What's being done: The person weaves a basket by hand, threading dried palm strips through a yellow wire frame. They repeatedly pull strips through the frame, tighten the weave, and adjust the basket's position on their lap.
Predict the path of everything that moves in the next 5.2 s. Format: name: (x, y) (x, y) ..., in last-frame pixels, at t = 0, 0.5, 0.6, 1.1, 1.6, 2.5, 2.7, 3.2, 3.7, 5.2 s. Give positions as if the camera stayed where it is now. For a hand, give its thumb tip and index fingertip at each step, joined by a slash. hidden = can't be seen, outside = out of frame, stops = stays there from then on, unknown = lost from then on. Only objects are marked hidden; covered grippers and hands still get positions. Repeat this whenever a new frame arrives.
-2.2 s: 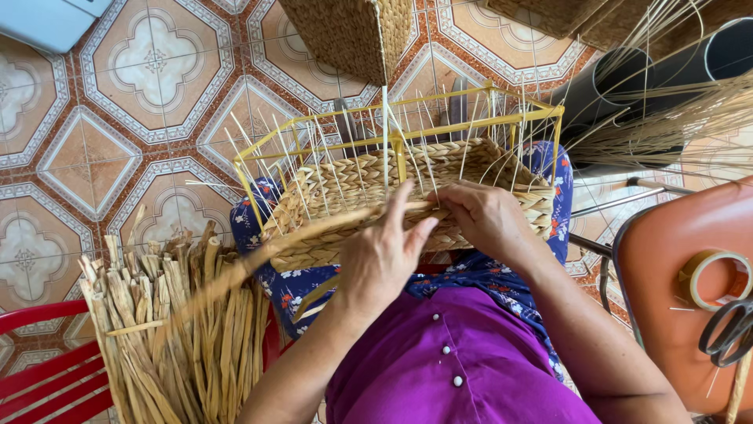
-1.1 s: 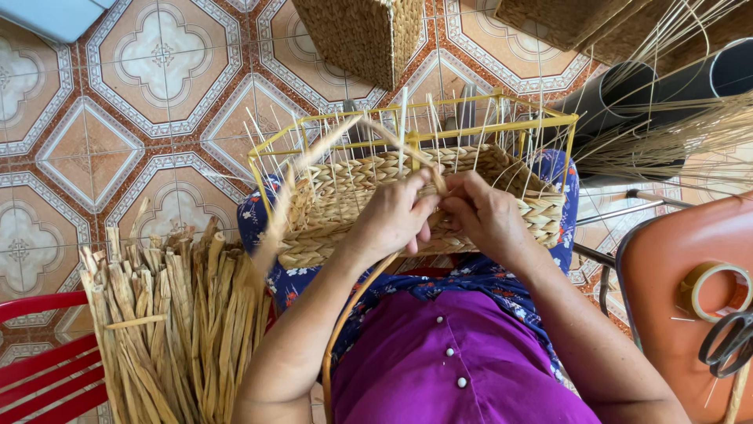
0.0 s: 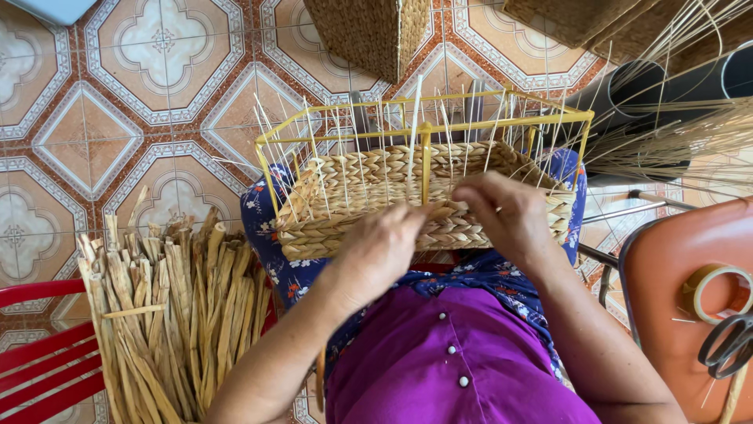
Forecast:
woven basket with yellow wire frame: (424, 184) (423, 186) (425, 186) (425, 185) (424, 185) (431, 181) (442, 184) (432, 184) (436, 182) (429, 185)
dried tan palm strip: (433, 212) (397, 88) (400, 89) (466, 104) (446, 151) (307, 237) (307, 237) (301, 244) (373, 230) (256, 281)
dried tan palm strip: (321, 359) (417, 217) (424, 219) (413, 220) (401, 222) (358, 279) (358, 279) hidden hidden (385, 217)
left hand: (417, 226)/(425, 206) (412, 234)/(409, 216) (412, 224)/(411, 217) (409, 176)/(403, 172) (383, 198)/(381, 193) (316, 245)/(279, 216) (339, 260)/(289, 222) (424, 255)/(413, 212) (353, 237)/(373, 243) (379, 227)/(389, 201)
right hand: (455, 196)/(453, 184) (439, 196)/(446, 175) (439, 194)/(446, 174) (428, 199)/(432, 194) (454, 202)/(447, 187) (586, 169)/(568, 164) (597, 171)/(578, 167) (494, 196)/(486, 182) (424, 208)/(418, 189) (419, 193)/(419, 180)

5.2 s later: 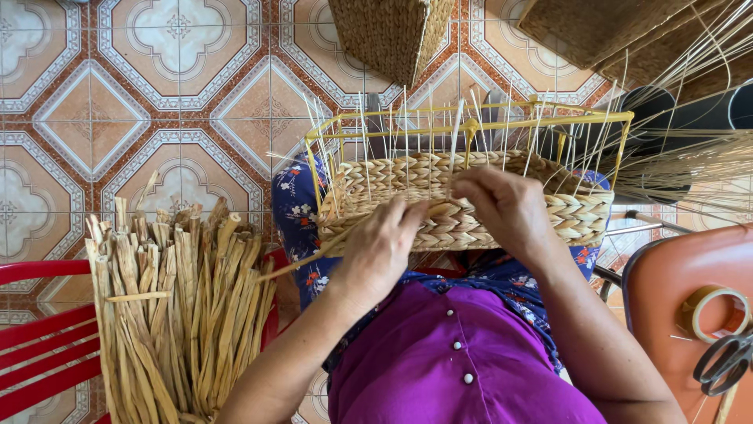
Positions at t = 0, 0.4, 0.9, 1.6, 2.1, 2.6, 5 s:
dried tan palm strip: (300, 264) (298, 296) (386, 254) (361, 229) (274, 300) (368, 228) (325, 265)
dried tan palm strip: (429, 210) (332, 153) (286, 211) (311, 267) (441, 159) (274, 203) (302, 241)
left hand: (408, 222)/(422, 197) (429, 202)/(417, 197) (401, 206)/(394, 196) (366, 206)/(381, 220) (411, 194)/(414, 199) (367, 220)/(358, 218) (68, 251)/(31, 246)
right hand: (454, 191)/(454, 179) (435, 197)/(435, 188) (431, 203)/(427, 196) (413, 211)/(414, 199) (419, 196)/(418, 186) (410, 196)/(414, 187) (419, 205)/(417, 182)

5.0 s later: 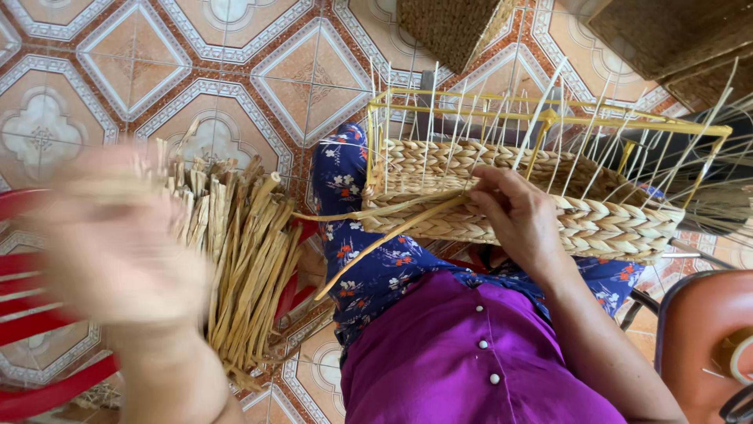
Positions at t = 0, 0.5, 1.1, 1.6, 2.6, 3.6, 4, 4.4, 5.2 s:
dried tan palm strip: (382, 241) (347, 251) hidden hidden hidden (333, 192) (336, 199) (304, 195) (316, 241)
dried tan palm strip: (359, 213) hidden hidden hidden hidden (317, 238) (324, 243) hidden hidden
long dried palm strip: hidden (307, 256) (311, 245) (311, 238) (303, 251) (413, 217) (331, 198) (209, 171) (262, 156)
left hand: (156, 182)/(128, 170) (458, 197)/(453, 188) (457, 202)/(453, 193) (467, 203)/(462, 194) (442, 214)/(450, 196) (404, 198)/(401, 188) (415, 217)/(424, 186) (413, 193)/(397, 179) (414, 209)/(412, 181)
right hand: (476, 196)/(478, 171) (483, 206)/(491, 203) (487, 209)/(492, 202) (487, 219)/(492, 213) (481, 173)/(487, 167) (442, 194)/(442, 186) (447, 182)/(450, 170) (425, 190)/(428, 180) (431, 184)/(421, 177)

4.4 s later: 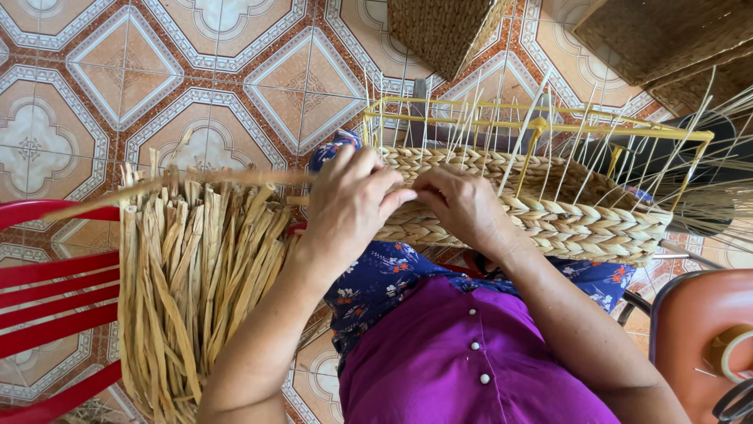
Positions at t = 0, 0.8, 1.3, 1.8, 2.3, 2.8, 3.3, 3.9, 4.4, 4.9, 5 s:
dried tan palm strip: (300, 201) (312, 246) (399, 218) (302, 148) (424, 126) (431, 222) (327, 196) (314, 176) (338, 216) (359, 252) (360, 242)
dried tan palm strip: hidden hidden hidden hidden (402, 109) (326, 200) hidden hidden hidden hidden hidden
long dried palm strip: (206, 178) (259, 163) (227, 245) (230, 255) (228, 282) (281, 268) (286, 248) (238, 105) (257, 145) (216, 229) (212, 241)
left hand: (408, 198)/(392, 184) (409, 213)/(407, 186) (403, 234)/(375, 198) (392, 189)/(376, 184) (400, 179)/(404, 176) (367, 202)/(357, 186) (381, 215)/(388, 186) (370, 190)/(362, 195) (390, 189)/(378, 171) (367, 213)/(338, 192) (381, 232)/(360, 195)
right hand: (420, 194)/(422, 185) (425, 189)/(415, 182) (420, 184)/(426, 171) (402, 194)/(405, 183) (420, 179)/(420, 177) (401, 195)/(405, 185) (411, 170)/(416, 167) (385, 188)/(392, 181) (390, 185)/(389, 182) (385, 181)/(390, 174) (385, 181)/(386, 169)

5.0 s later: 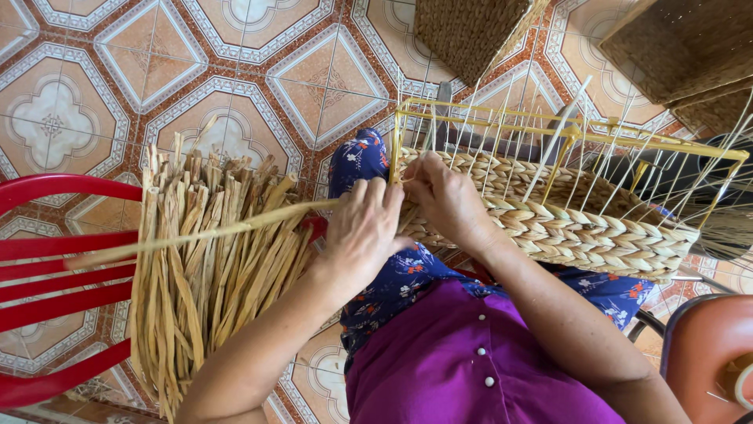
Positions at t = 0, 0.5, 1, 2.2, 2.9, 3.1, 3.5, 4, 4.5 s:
dried tan palm strip: (381, 239) (391, 188) (401, 136) (383, 156) (347, 164) (345, 163) (345, 156) (351, 165) (371, 169)
long dried palm strip: (235, 227) (252, 202) (346, 250) (363, 283) (346, 235) (266, 237) (250, 224) (341, 89) (385, 80)
left hand: (403, 232)/(385, 193) (375, 194)/(372, 180) (380, 193)/(381, 181) (372, 171)/(375, 168) (400, 282)/(376, 244) (388, 225)/(359, 199) (366, 195)/(369, 193) (383, 182)/(380, 170) (390, 200)/(400, 191)
right hand: (411, 181)/(413, 169) (387, 206)/(388, 187) (405, 178)/(419, 169) (404, 186)/(401, 182) (375, 181)/(381, 160) (370, 189)/(391, 177) (368, 171)/(378, 169) (394, 171)/(380, 163) (402, 167)/(407, 150)

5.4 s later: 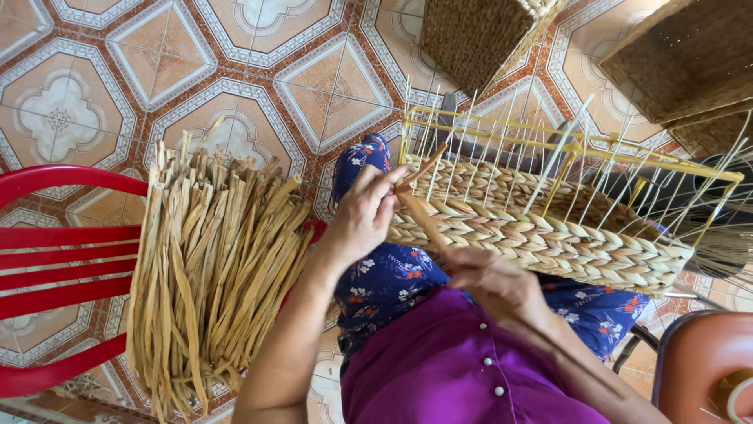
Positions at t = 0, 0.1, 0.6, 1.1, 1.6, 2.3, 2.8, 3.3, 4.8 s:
dried tan palm strip: (424, 168) (427, 168) (426, 188) hidden hidden (423, 188) (427, 185) (431, 181) hidden
long dried palm strip: (453, 259) (453, 294) (429, 310) (437, 321) (446, 314) (446, 314) (446, 314) (482, 299) (600, 248)
long dried palm strip: hidden hidden hidden hidden hidden (144, 224) (357, 257) (684, 327) (587, 216)
left hand: (396, 193)/(403, 171) (395, 195)/(406, 177) (411, 190)/(409, 183) (416, 183)/(415, 184) (396, 176)/(404, 158) (139, 213)/(136, 214) (459, 249)/(459, 234) (417, 184)/(413, 177) (426, 215)/(438, 191)
right hand: (456, 293)/(449, 282) (444, 304)/(429, 294) (448, 203)/(435, 187) (423, 207)/(433, 188) (440, 208)/(441, 201) (502, 207)/(497, 195) (529, 238)/(514, 223) (550, 220)/(554, 207) (466, 207)/(455, 196)

